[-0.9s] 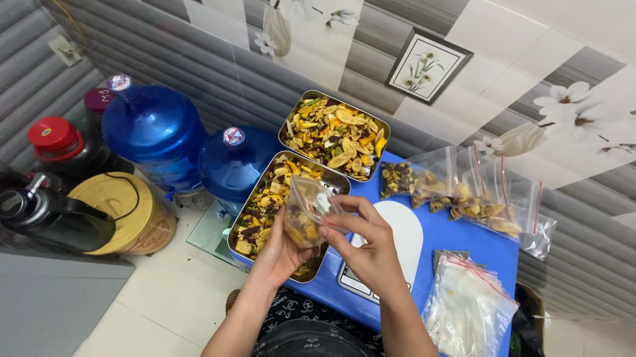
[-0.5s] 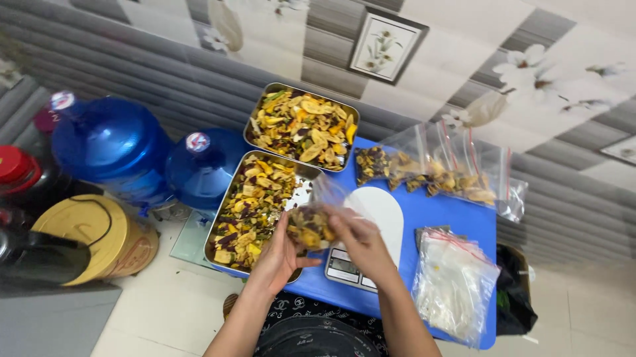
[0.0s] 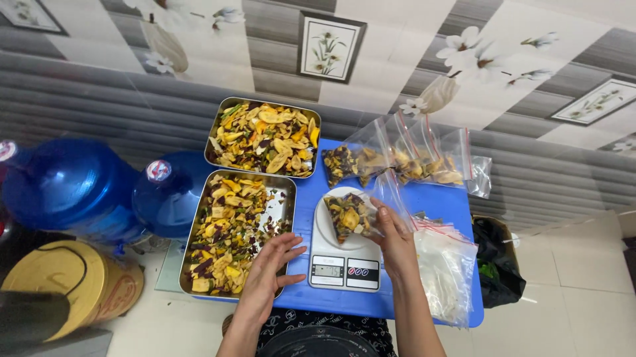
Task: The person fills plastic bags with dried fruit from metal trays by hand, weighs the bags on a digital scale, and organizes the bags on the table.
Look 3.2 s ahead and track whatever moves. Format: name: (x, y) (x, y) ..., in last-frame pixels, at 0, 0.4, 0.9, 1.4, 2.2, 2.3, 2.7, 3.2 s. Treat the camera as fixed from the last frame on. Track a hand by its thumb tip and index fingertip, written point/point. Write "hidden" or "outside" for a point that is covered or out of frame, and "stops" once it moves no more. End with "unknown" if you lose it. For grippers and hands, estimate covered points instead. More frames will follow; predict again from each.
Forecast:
left hand: (283, 247)/(295, 237) (283, 250)/(294, 241) (280, 249)/(289, 238) (265, 252)/(265, 239) (249, 252)/(246, 237) (251, 249)/(249, 249) (246, 252)/(251, 232) (263, 249)/(261, 230)
right hand: (383, 210)/(372, 202) (380, 215)/(377, 206) (408, 222)/(417, 208) (319, 250)/(314, 240) (264, 257)/(250, 235) (266, 253)/(256, 237) (282, 250)/(270, 224) (391, 217)/(431, 192)

